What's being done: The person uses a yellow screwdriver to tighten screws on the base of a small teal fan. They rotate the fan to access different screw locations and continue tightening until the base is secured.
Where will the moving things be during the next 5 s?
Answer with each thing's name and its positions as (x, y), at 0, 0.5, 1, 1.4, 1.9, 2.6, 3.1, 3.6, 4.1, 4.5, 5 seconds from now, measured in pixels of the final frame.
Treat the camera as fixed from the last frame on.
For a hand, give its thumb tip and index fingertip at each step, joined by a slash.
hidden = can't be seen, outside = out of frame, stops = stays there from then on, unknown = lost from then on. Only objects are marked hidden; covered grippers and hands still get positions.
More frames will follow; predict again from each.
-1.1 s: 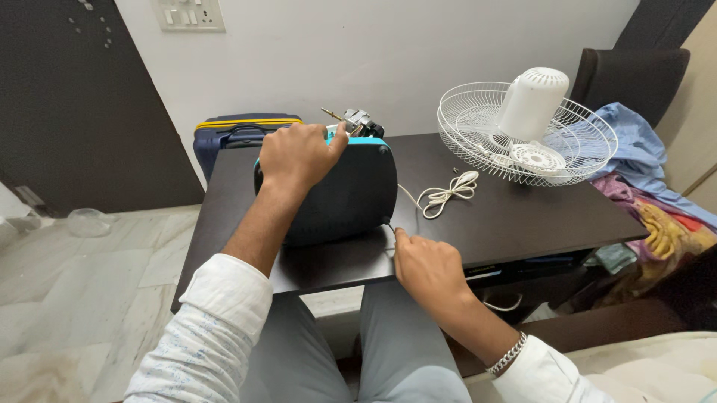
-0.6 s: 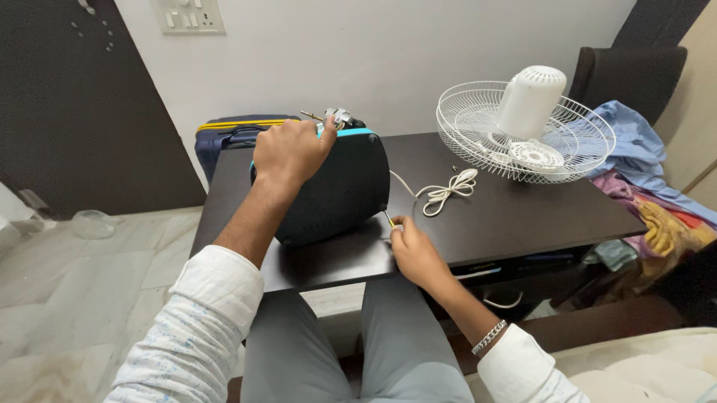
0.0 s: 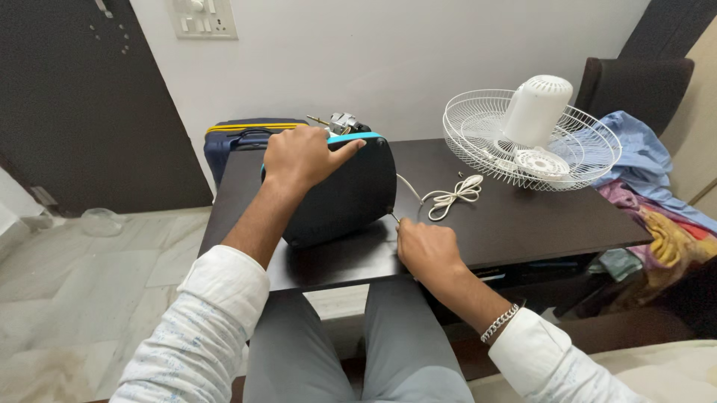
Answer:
teal fan body with black base: (334, 182) (334, 181) (334, 181) (322, 179) (292, 168) (296, 185) (320, 185) (296, 189) (270, 174) (277, 178) (273, 167)
yellow screwdriver: (399, 223) (398, 218) (408, 223) (490, 203) (489, 198) (497, 218) stops
bundled white power cord: (454, 196) (454, 196) (454, 196) (454, 196) (454, 196) (428, 200) (410, 184) (400, 200) (375, 217) stops
left hand: (362, 148)/(317, 156) (359, 141)/(312, 152) (357, 143)/(313, 154) (338, 146)/(300, 145) (301, 146)/(273, 135) (246, 215)/(234, 174) (278, 221)/(268, 176) (244, 211)/(241, 178) (171, 158)/(222, 164) (169, 142)/(209, 157) (176, 87)/(211, 118)
right hand: (399, 227)/(411, 237) (398, 218)/(389, 228) (407, 219)/(405, 226) (486, 207)/(490, 200) (481, 199)/(499, 188) (411, 218)/(420, 202) (408, 193)/(407, 177) (384, 223)/(382, 210) (372, 200)/(363, 193) (379, 217)/(388, 195) (377, 181)/(397, 155)

